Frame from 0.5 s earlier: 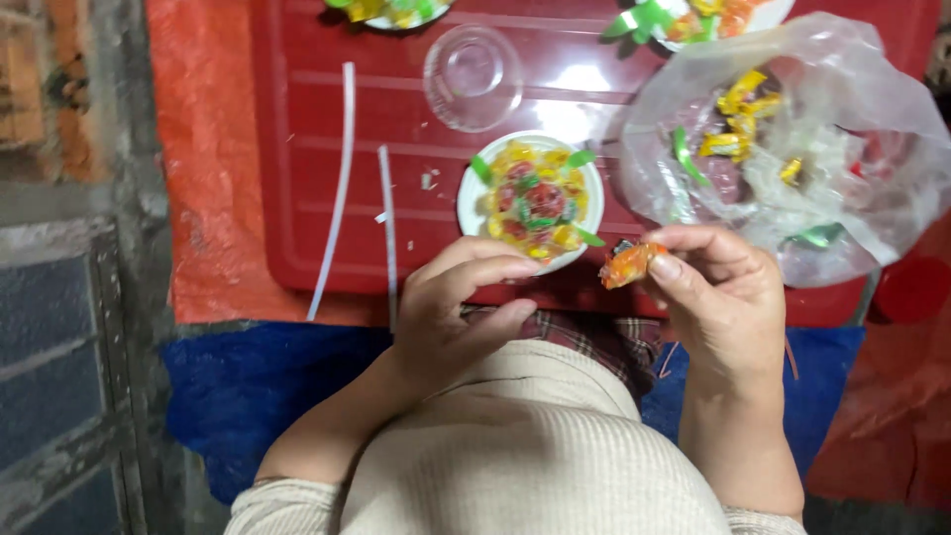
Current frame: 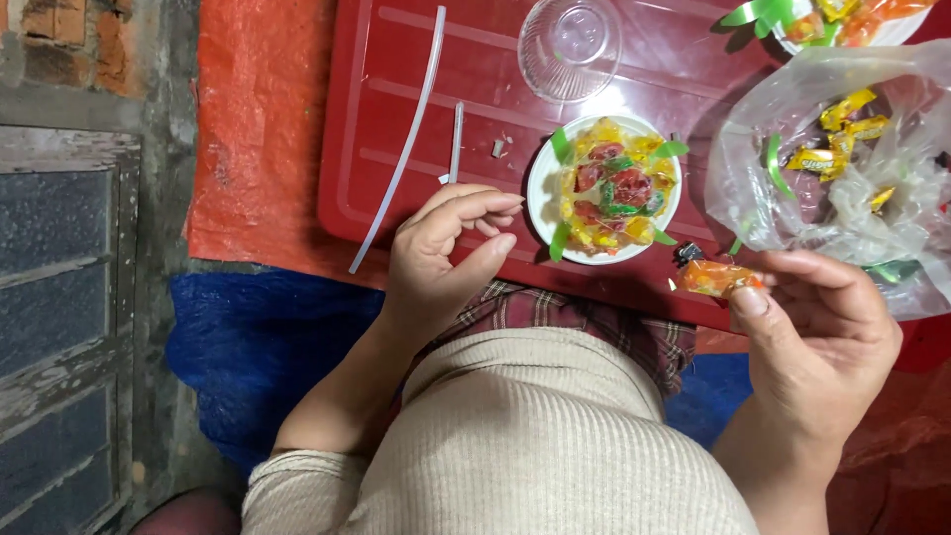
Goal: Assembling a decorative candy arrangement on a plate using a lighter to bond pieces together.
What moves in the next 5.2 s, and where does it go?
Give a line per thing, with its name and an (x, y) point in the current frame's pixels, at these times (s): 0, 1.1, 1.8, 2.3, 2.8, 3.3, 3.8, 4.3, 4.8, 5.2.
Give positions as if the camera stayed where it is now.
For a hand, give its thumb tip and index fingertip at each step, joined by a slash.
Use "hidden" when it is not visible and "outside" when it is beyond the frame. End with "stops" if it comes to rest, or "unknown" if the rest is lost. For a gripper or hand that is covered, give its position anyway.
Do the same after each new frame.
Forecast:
orange wrapped candy: (719, 278) (558, 303) (545, 242) (554, 235) (557, 233) (559, 236) (562, 229) stops
left hand: (505, 246)/(517, 205) (555, 298)/(571, 282) (538, 237)/(549, 232) (548, 230)/(559, 226) (553, 229)/(560, 226) (555, 232)/(563, 227) (555, 225)/(560, 220) (553, 219)/(557, 216) (553, 239)/(553, 219) (561, 237)/(559, 222)
right hand: (743, 301)/(785, 263) (558, 311)/(575, 302) (717, 268)/(742, 251) (706, 250)/(726, 230) (700, 247)/(721, 225) (690, 244)/(711, 221) stops

